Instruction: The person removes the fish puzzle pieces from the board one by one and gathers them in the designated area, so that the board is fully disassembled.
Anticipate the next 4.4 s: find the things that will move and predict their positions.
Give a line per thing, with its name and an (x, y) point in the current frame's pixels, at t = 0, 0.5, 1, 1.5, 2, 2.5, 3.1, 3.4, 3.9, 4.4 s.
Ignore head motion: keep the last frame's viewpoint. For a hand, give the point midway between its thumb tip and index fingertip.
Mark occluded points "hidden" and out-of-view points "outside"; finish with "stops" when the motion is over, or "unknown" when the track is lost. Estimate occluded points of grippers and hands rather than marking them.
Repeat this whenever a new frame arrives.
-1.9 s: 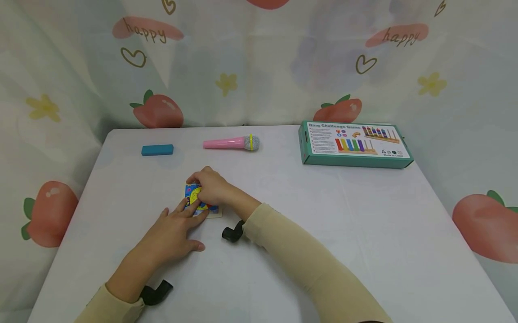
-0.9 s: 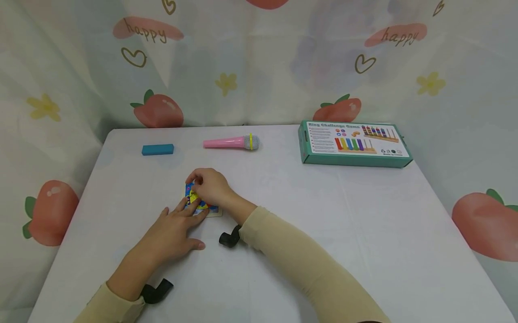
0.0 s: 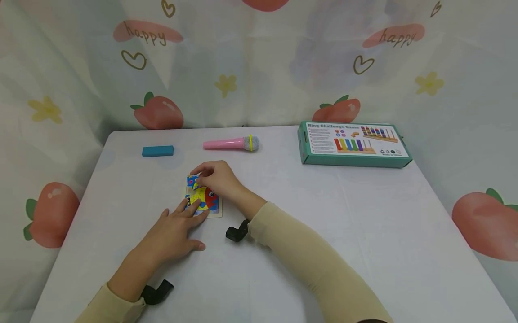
blue corner puzzle piece with pink spot: (193, 181) (228, 175) (242, 179) stops
right hand: (204, 177) (238, 172) (254, 175) (253, 177) (253, 178) (247, 175) (207, 188) (207, 192) (208, 192) (209, 185)

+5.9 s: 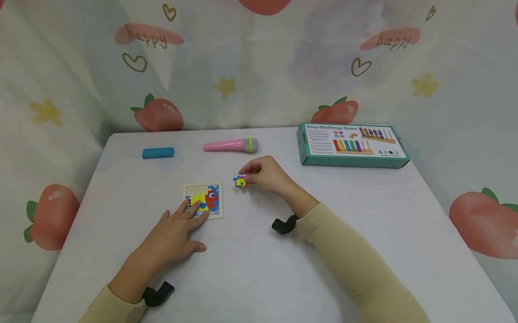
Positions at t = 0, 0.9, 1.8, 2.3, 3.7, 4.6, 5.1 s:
yellow, blue and red edge puzzle piece: (240, 181) (265, 182) stops
blue and red corner puzzle piece: (213, 189) (213, 189) (213, 189) (213, 189) (212, 190) (211, 189) (237, 185)
right hand: (251, 176) (275, 177) (268, 176) (232, 187) (221, 193) (219, 185) (245, 180)

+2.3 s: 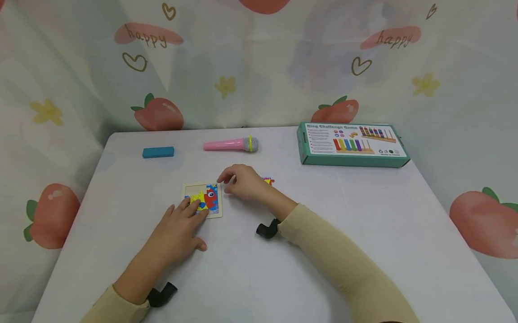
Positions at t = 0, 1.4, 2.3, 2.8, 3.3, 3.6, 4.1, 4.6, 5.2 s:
blue and red corner puzzle piece: (212, 189) (212, 190) (211, 188) (237, 184) (274, 181) (288, 181) stops
right hand: (232, 186) (221, 192) (218, 184) (245, 180) (282, 176) (295, 177) (300, 177) (299, 177) (274, 182)

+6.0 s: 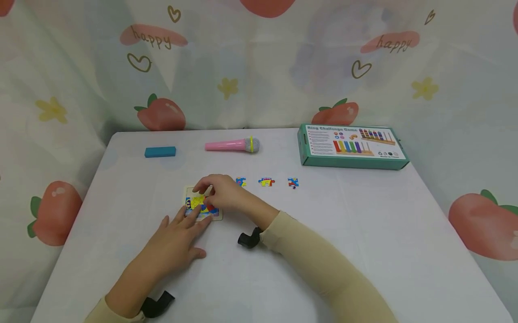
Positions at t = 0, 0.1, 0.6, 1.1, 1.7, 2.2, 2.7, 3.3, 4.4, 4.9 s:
yellow puzzle piece with striped fish tail: (192, 203) (192, 203) (192, 203) (192, 203) (193, 202) (208, 195) (241, 191) (242, 199) hidden hidden
left hand: (219, 235) (219, 238) (217, 247) stops
right hand: (209, 196) (206, 196) (203, 202) (202, 198) (204, 194) (218, 190) (248, 187) (251, 194) (231, 191) (211, 199)

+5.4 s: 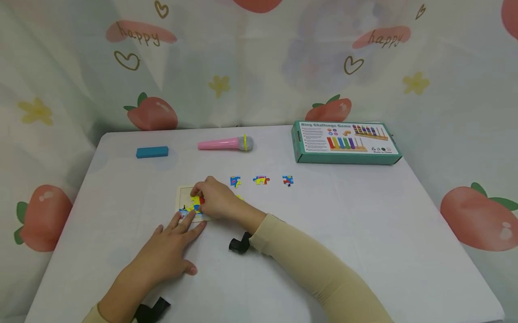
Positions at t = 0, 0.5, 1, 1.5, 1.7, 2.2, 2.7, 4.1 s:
yellow fish-body puzzle piece with blue fin: (195, 203) (195, 202) (195, 202) (204, 203) (222, 199) (255, 196) (262, 198) hidden
right hand: (206, 203) (205, 202) (203, 198) (214, 198) (230, 195) (263, 191) (271, 193) (231, 199)

